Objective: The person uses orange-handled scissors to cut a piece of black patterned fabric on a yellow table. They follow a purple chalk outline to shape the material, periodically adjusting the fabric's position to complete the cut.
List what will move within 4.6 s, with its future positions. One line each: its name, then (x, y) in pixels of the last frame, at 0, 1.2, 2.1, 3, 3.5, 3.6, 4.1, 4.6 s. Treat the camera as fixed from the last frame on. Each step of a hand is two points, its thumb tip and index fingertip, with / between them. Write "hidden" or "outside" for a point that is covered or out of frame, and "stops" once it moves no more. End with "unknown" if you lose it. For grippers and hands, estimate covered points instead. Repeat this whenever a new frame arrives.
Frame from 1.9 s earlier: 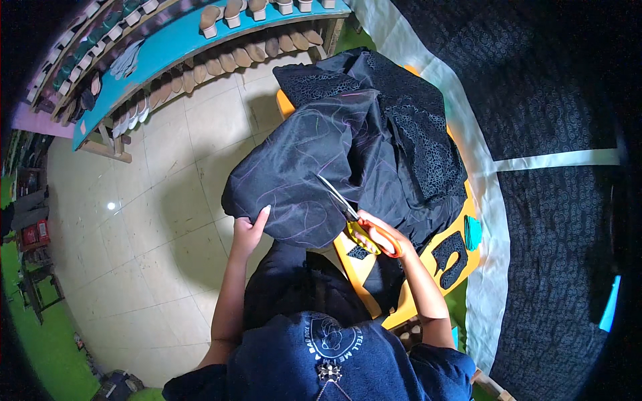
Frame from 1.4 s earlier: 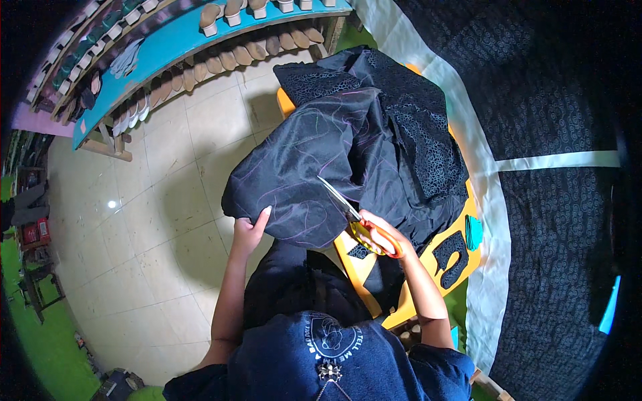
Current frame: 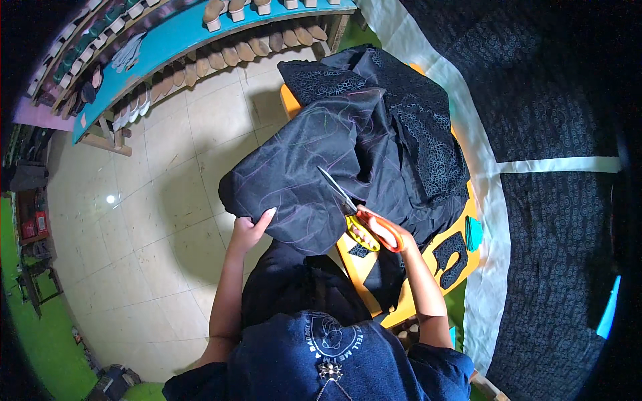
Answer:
orange and yellow handled scissors: (355, 211) (374, 206) (375, 199) (382, 196) (382, 190) stops
black patterned fabric with purple chalk lines: (353, 149) (350, 151) (354, 138) (368, 128) (374, 127) (374, 127) stops
left hand: (270, 211)/(271, 211) (279, 211)/(275, 192) (264, 184)/(243, 161) (289, 170)/(269, 118) (296, 169)/(284, 109) (296, 170)/(285, 111) (303, 170)/(293, 105) unknown
right hand: (371, 216)/(353, 217) (380, 204)/(375, 218) (380, 206)/(375, 211) (385, 206)/(380, 207) (384, 205)/(382, 202) stops

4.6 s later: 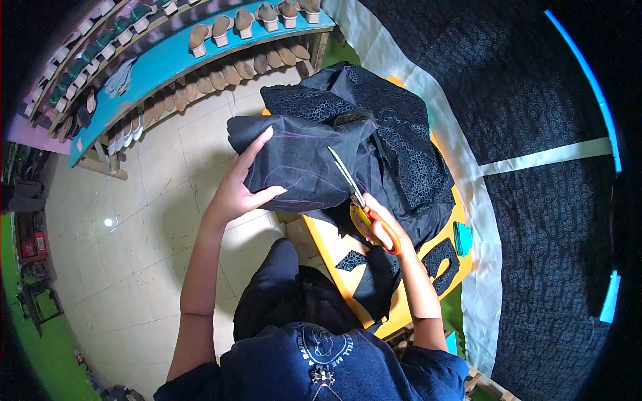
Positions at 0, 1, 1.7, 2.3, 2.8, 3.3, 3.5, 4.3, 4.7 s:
orange and yellow handled scissors: (361, 204) (366, 203) (370, 207) (370, 206) (369, 206) (370, 210) (369, 207) (384, 211) (390, 208)
black patterned fabric with purple chalk lines: (349, 146) (351, 147) (349, 149) (349, 149) (350, 150) (351, 150) (353, 150) (385, 152) (401, 151)
right hand: (362, 216)/(362, 216) (368, 223)/(366, 214) (368, 222)/(371, 219) (374, 221)/(374, 217) (374, 228)/(373, 217) (375, 221)/(375, 221) (373, 222)/(370, 218) (404, 235)/(381, 229) (398, 222)/(384, 219)

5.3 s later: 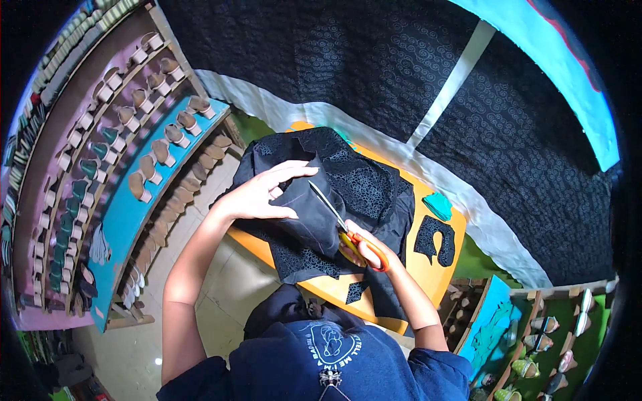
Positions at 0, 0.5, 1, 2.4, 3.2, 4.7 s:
orange and yellow handled scissors: (347, 233) (346, 232) (342, 232) (339, 233) (352, 241) (406, 257)
black patterned fabric with purple chalk lines: (321, 196) (316, 196) (309, 198) (300, 201) (319, 208) (336, 216)
left hand: (294, 220)/(313, 173) (290, 208)/(312, 172) (287, 211)/(316, 177) (292, 219)/(331, 186) (309, 191)/(335, 157) (348, 278)/(367, 270)
right hand: (363, 244)/(345, 243) (359, 248)/(347, 244) (349, 244)/(344, 245) (349, 249)/(340, 243) (356, 258)/(344, 255) (385, 265)/(399, 265)

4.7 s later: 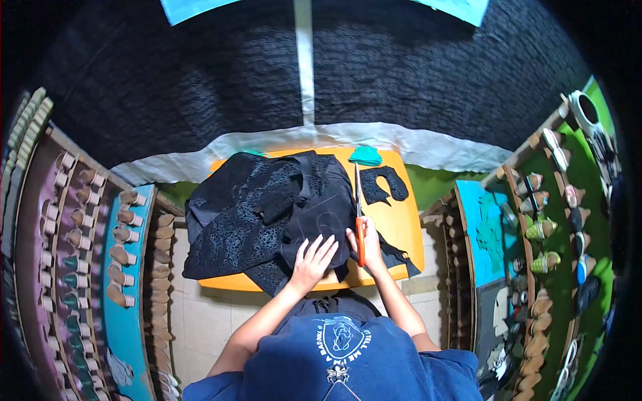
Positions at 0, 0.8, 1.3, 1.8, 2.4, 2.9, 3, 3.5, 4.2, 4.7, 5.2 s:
orange and yellow handled scissors: (359, 213) (398, 265) (402, 258) (406, 249) (404, 253) (398, 230) (391, 219) (374, 196) (400, 196) (415, 214) (416, 217)
black patterned fabric with purple chalk lines: (281, 218) (294, 219) (294, 220) (298, 219) (300, 216) (314, 216) (317, 216) (313, 214) (326, 212) (347, 212) (353, 213)
left hand: (325, 261)/(334, 244) (333, 247)/(315, 228) (324, 241)/(318, 237) (340, 234)/(329, 228) (329, 233)/(331, 221) (343, 221)/(347, 216) (354, 219)/(355, 213) (361, 217)/(358, 202) (355, 194)/(347, 179) (370, 186)/(369, 178) (380, 193)/(380, 181)
right hand: (346, 230)/(358, 223) (393, 276)/(410, 264) (405, 271)/(416, 255) (405, 261)/(415, 249) (401, 265)/(411, 251) (391, 246)/(400, 233) (386, 233)/(395, 220) (374, 208)/(379, 199) (393, 212)/(400, 201) (418, 231)/(416, 228) (417, 234)/(418, 228)

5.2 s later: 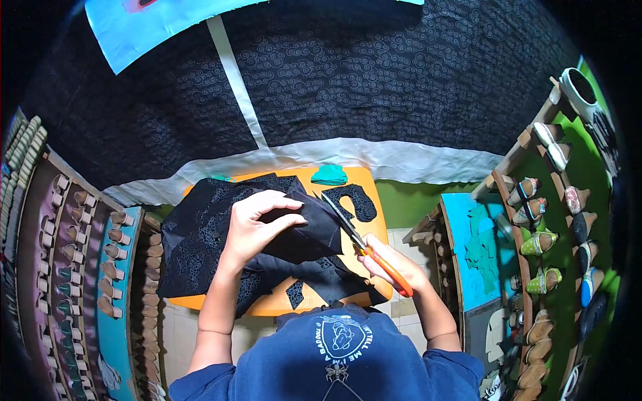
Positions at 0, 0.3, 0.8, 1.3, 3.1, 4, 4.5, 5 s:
orange and yellow handled scissors: (360, 244) (360, 246) (360, 247) (362, 251) (356, 261) (354, 262) (355, 243) (353, 193)
left hand: (297, 220)/(296, 207) (298, 221)/(295, 207) (297, 221)/(294, 206) (298, 222)/(295, 205) (307, 239)/(311, 220) (309, 246)/(310, 223) (310, 248)/(312, 227) (307, 257)/(316, 239)
right hand: (359, 263)/(364, 256) (358, 266)/(364, 258) (359, 266)/(362, 260) (360, 268)/(365, 264) (354, 278)/(360, 271) (351, 280)/(361, 274) (347, 264)/(355, 257) (330, 221)/(338, 203)

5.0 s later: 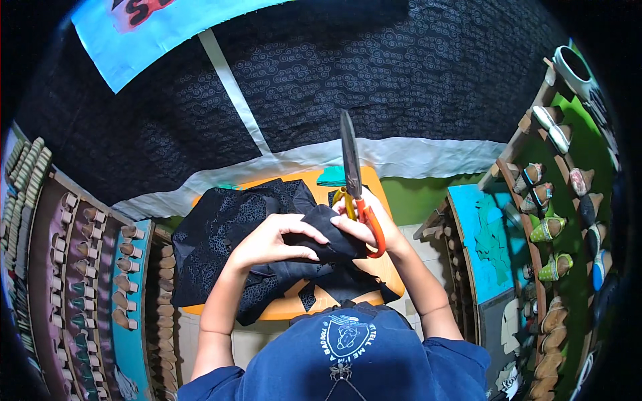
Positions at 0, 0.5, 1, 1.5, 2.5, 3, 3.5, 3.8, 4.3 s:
orange and yellow handled scissors: (355, 192) (371, 208) (339, 205) (340, 185) (375, 181) (339, 234) (326, 255) (326, 264) (315, 256)
black patterned fabric with purple chalk lines: (273, 246) (277, 241) (272, 247) (268, 242) (271, 242) (253, 247) (256, 238) (256, 245) (256, 236)
left hand: (314, 259)/(321, 240) (294, 233)/(299, 210) (305, 239)/(311, 214) (316, 245)/(332, 252) (291, 238)/(286, 213) (291, 235)/(278, 221) (294, 219)/(274, 207) (290, 240)/(274, 229) (292, 225)/(273, 212)
right hand: (335, 221)/(341, 204) (356, 236)/(355, 216) (325, 224)/(340, 208) (321, 204)/(337, 193) (355, 200)/(368, 193) (342, 238)/(335, 253) (327, 254)/(323, 278) (325, 260)/(326, 283) (315, 258)/(312, 277)

